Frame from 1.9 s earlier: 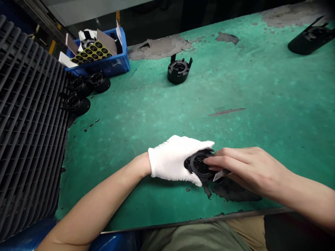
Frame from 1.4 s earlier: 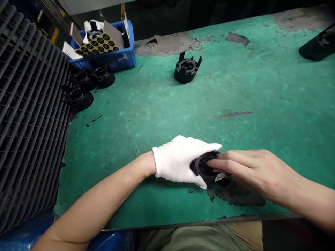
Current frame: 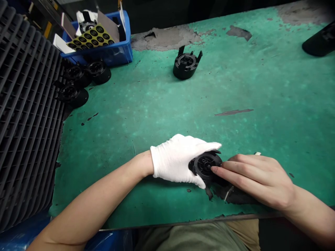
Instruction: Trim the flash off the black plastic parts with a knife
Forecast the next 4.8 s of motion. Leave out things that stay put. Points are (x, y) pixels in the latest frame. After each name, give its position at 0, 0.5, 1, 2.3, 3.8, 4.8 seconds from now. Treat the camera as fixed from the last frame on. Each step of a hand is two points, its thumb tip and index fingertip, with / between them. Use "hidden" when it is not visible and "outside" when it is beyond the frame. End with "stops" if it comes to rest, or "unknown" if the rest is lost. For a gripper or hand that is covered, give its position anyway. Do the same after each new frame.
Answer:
round black plastic part: (207, 167) (207, 165) (205, 162) (211, 169) (203, 165) (201, 163)
slim metal utility knife: (231, 191) (241, 174) (223, 173) (231, 171) (248, 160) (243, 162)
left hand: (207, 188)/(220, 147) (204, 188)/(221, 147) (205, 187)/(219, 146) (203, 171)/(216, 159) (210, 169)/(206, 138) (201, 190)/(207, 155)
right hand: (229, 169)/(211, 166) (236, 168)/(217, 158) (221, 166)/(219, 171) (227, 168)/(218, 171) (240, 160)/(230, 146) (238, 165)/(230, 160)

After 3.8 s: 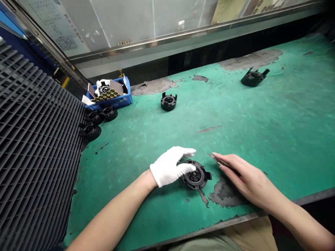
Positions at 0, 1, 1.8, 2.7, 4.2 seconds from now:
slim metal utility knife: (226, 165) (222, 167) (212, 161) (209, 158) (221, 180)
left hand: (199, 177)/(193, 152) (198, 199)/(198, 166) (201, 199)/(198, 169) (201, 198)/(199, 172) (210, 201)/(189, 171)
right hand: (221, 166)/(211, 156) (220, 170)/(213, 167) (218, 158)/(203, 162) (214, 155)/(201, 162) (220, 188)/(216, 179)

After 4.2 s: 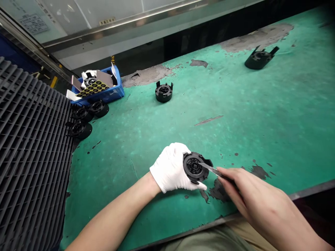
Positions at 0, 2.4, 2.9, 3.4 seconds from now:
slim metal utility knife: (222, 175) hidden (213, 172) (215, 174)
left hand: (210, 196)/(188, 165) (206, 191)/(195, 155) (210, 192)/(195, 149) (208, 191)/(194, 148)

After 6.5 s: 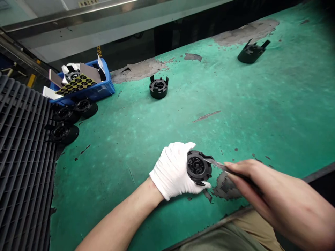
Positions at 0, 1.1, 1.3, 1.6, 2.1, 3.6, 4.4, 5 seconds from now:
slim metal utility knife: hidden (221, 158) (221, 157) (234, 154) (225, 158) (219, 156) (221, 176) (217, 175)
left hand: (208, 189)/(193, 145) (204, 186)/(201, 160) (204, 186)/(201, 159) (204, 188)/(199, 162) (200, 185)/(203, 157) (199, 184)/(198, 169) (213, 198)/(195, 154) (211, 194)/(197, 154)

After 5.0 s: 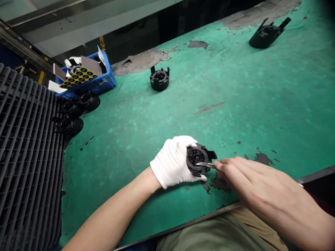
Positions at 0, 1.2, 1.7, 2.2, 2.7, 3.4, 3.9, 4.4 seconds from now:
slim metal utility knife: (217, 167) (222, 162) (223, 161) (222, 160) (221, 158) (218, 156) (221, 145) (219, 149)
left hand: (210, 186)/(197, 147) (209, 170)/(201, 154) (209, 169)/(201, 155) (208, 169)/(201, 156) (209, 167)/(201, 154) (209, 170)/(201, 151) (210, 171)/(201, 152) (208, 172)/(201, 148)
right hand: (228, 174)/(226, 183) (225, 170)/(224, 173) (228, 164)/(228, 170) (227, 165)/(229, 172) unknown

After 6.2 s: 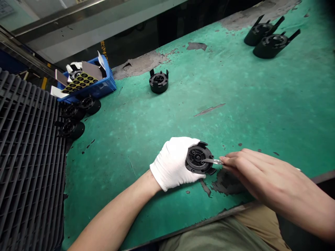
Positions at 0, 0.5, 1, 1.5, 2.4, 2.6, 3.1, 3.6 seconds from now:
round black plastic part: (198, 158) (198, 157) (196, 152) (198, 156) stops
slim metal utility knife: (222, 162) (223, 150) (226, 158) (220, 150) (220, 150) (220, 150) (220, 152) (220, 154)
left hand: (210, 172)/(203, 156) (207, 177)/(201, 136) (207, 175)/(186, 145) (207, 181)/(196, 145) (207, 182)/(199, 148) (206, 181)/(199, 148) stops
right hand: (229, 169)/(229, 169) (224, 155)/(220, 153) (222, 158)/(212, 154) (221, 153)/(213, 151) (229, 151)/(214, 152) (232, 152)/(214, 152) (235, 155)/(218, 153) (239, 156)/(219, 154)

